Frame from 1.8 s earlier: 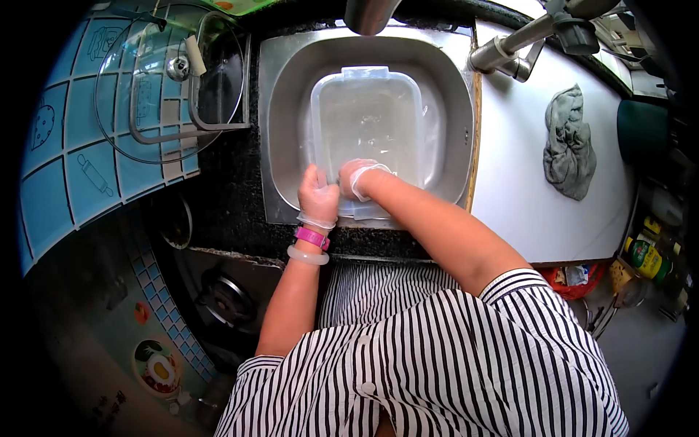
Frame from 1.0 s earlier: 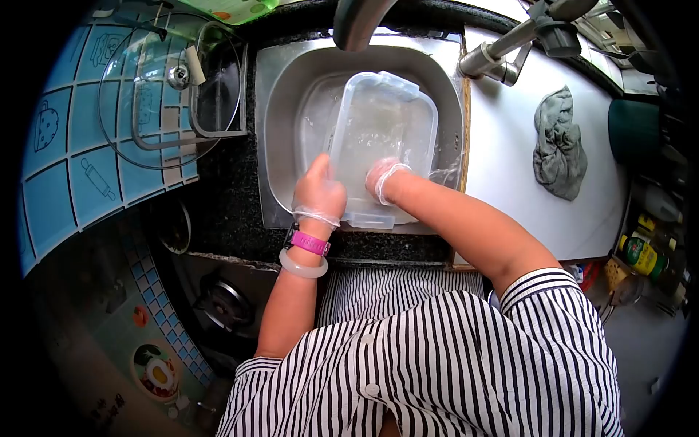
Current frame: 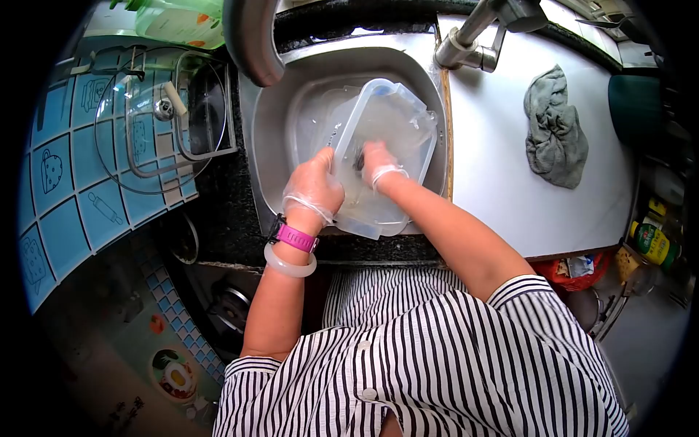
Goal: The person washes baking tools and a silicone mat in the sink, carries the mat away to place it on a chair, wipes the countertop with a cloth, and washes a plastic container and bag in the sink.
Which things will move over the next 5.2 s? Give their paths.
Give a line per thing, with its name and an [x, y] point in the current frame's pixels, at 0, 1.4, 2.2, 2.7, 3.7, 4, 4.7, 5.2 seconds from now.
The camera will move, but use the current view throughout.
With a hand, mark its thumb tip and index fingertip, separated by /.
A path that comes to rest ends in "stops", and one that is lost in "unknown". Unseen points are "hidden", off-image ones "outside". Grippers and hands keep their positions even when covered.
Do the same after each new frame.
steel wool scourer: [359, 160] [353, 149] [364, 154] [382, 132] [367, 148] [375, 113] [368, 108] [360, 118]
right hand: [368, 164]/[366, 157] [360, 153]/[357, 148] [376, 175]/[372, 169] [388, 149]/[384, 139] [383, 163]/[380, 159] [385, 117]/[383, 116] [379, 115]/[379, 115] [362, 131]/[362, 126]

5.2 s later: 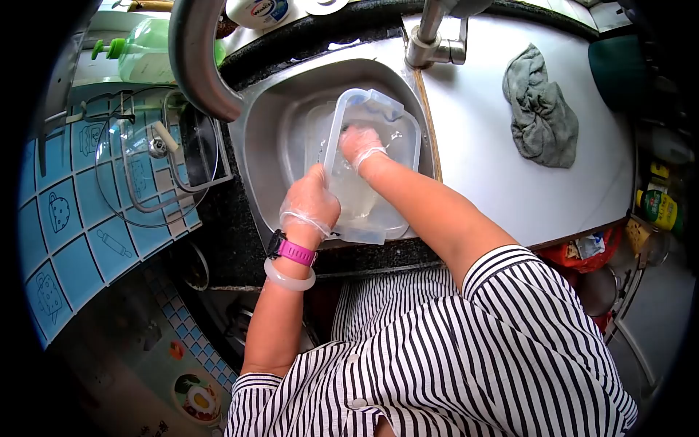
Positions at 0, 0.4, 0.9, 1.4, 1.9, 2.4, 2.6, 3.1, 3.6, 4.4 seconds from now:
clear plastic container with blue clips: [367, 166] [369, 165] [364, 167] [366, 160] [361, 158] [347, 162] [341, 161] [329, 159] [339, 160] [327, 144]
steel wool scourer: [346, 131] [351, 126] [359, 118] [361, 137] [365, 119] [359, 150] [356, 169] [422, 119] hidden hidden
right hand: [349, 143]/[350, 139] [364, 189]/[366, 184] [369, 129]/[369, 129] [366, 149]/[367, 148] [372, 126]/[372, 124] [368, 196]/[369, 194] [368, 188]/[364, 177] [417, 123]/[420, 102] [457, 19]/[475, 43] [329, 181]/[320, 161]

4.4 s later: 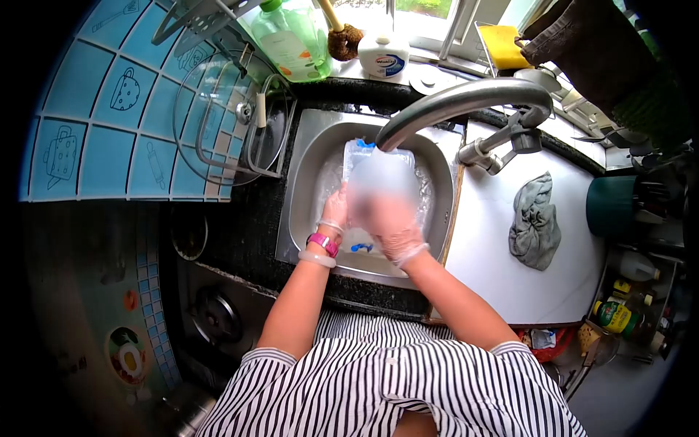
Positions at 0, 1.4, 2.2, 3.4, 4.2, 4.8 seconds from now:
clear plastic container with blue clips: [379, 191] [383, 211] [371, 210] stops
steel wool scourer: hidden hidden [396, 172] [374, 160] hidden hidden
left hand: [346, 180]/[359, 192] [375, 178]/[375, 182] [360, 185]/[345, 173] [345, 177]/[344, 189] [354, 168]/[358, 186] [352, 166]/[357, 184]
right hand: [375, 219]/[376, 202] [390, 191]/[392, 178] [396, 189]/[398, 178] [364, 181]/[364, 175] [378, 204]/[380, 199] [388, 203]/[387, 202]

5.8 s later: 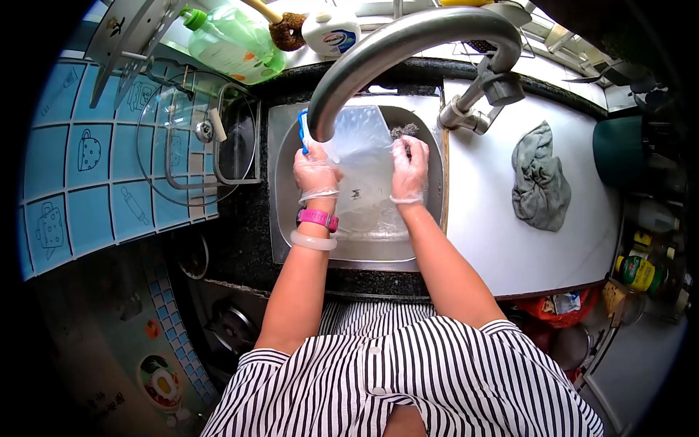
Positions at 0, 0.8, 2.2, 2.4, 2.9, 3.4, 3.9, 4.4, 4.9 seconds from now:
clear plastic container with blue clips: [358, 173] [362, 180] [340, 205] [340, 205] [352, 198] [352, 187] [358, 193] stops
steel wool scourer: [404, 134] [342, 168] [334, 158] [328, 166] [320, 185] [307, 209] [330, 185] [343, 173] [356, 161]
left hand: [313, 138]/[322, 152] [329, 174]/[330, 181] [318, 219]/[314, 219] [322, 220]/[317, 221] [341, 237]/[332, 239] [342, 233]/[331, 236] [334, 225]/[331, 233] [334, 227]/[332, 230] [334, 155]/[345, 159]
right hand: [391, 149]/[399, 143] [354, 178]/[354, 159] [330, 167]/[329, 163] [330, 171]/[330, 167] [323, 186]/[319, 179] [318, 212]/[315, 205] [336, 193]/[336, 189] [345, 167]/[347, 161] [357, 162]/[356, 153]

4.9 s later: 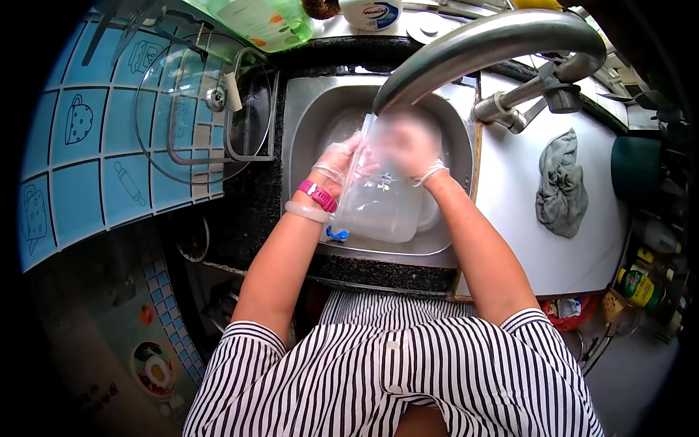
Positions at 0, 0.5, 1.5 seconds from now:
steel wool scourer: [386, 146] [398, 135] [352, 237]
left hand: [361, 136]/[372, 142] [366, 149]/[366, 165] [392, 145]/[394, 152]
right hand: [384, 146]/[383, 137] [395, 152]/[395, 141] [368, 245]/[362, 236]

